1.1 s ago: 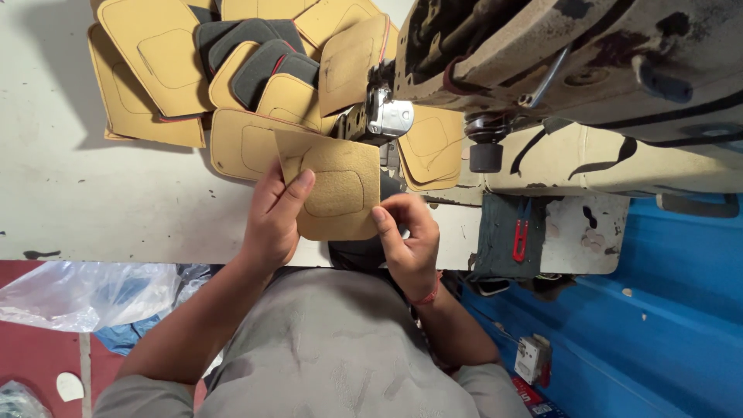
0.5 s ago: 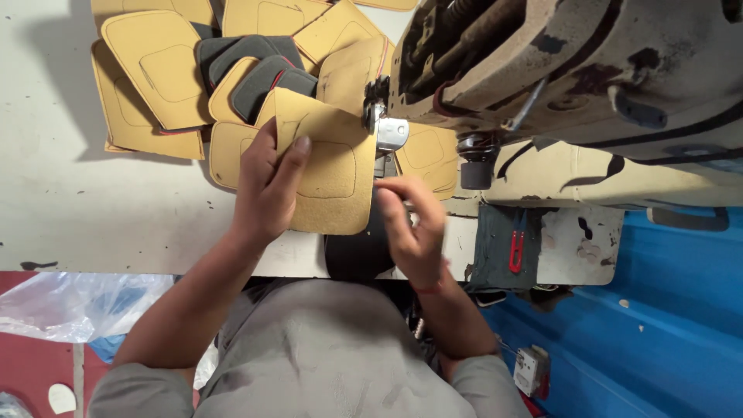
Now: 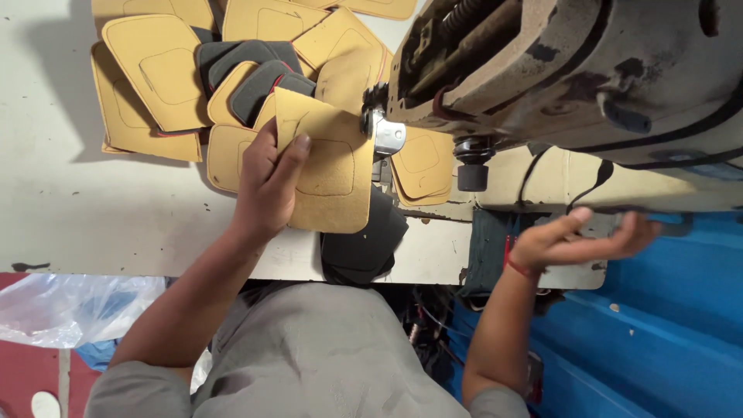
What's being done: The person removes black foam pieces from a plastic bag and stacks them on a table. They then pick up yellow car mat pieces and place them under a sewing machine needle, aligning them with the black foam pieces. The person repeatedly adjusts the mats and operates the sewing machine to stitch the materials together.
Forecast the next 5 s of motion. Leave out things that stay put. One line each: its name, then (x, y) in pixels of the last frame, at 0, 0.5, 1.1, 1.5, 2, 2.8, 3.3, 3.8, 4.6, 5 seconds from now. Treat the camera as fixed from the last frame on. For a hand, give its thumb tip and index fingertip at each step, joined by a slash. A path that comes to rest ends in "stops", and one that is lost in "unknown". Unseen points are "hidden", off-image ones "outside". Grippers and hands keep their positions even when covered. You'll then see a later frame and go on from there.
yellow car mat piece with stitched edge: (324, 165) (324, 165) (325, 137) (326, 102) (296, 103) (308, 129) (307, 120) (323, 157) (325, 164) (328, 133)
dark sewing machine lever: (654, 226) (678, 221) stops
left hand: (302, 136)/(311, 111) (297, 182)/(313, 154) (315, 167)/(328, 142) (318, 128)/(323, 100) (312, 132)/(308, 110) (336, 147)/(337, 143) (308, 134)/(335, 139) (349, 249)/(340, 228) (320, 198)/(304, 163) (328, 168)/(307, 126)
right hand: (596, 218)/(640, 211) (368, 228)/(357, 224) (370, 202)/(358, 202) (372, 180)/(355, 181) (343, 230)/(332, 232) (343, 229)/(334, 230) (343, 231)/(337, 233) (347, 231)/(340, 230) (358, 241)/(348, 249) (367, 207)/(356, 217)

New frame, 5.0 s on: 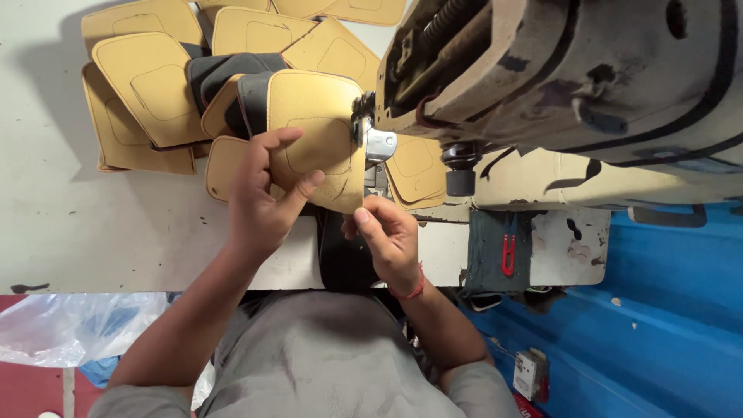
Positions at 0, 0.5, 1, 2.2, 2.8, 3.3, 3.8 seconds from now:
yellow car mat piece with stitched edge: (317, 142) (315, 101) (305, 57) (296, 89) (296, 89) (296, 85) (298, 74)
black foam piece: (346, 242) (346, 242) (346, 242) (359, 230) stops
dark sewing machine lever: (668, 216) (668, 216) (647, 221) (663, 215) stops
left hand: (318, 177)/(296, 136) (318, 134)/(293, 91) (311, 97)/(281, 51) (351, 232)/(331, 179) (279, 118)/(311, 147) (313, 140)/(321, 142) (326, 132)/(337, 140)
right hand: (359, 213)/(349, 223) (485, 217)/(486, 208) (590, 211)/(622, 206) (412, 176)/(434, 168) (507, 216)/(524, 211) unknown

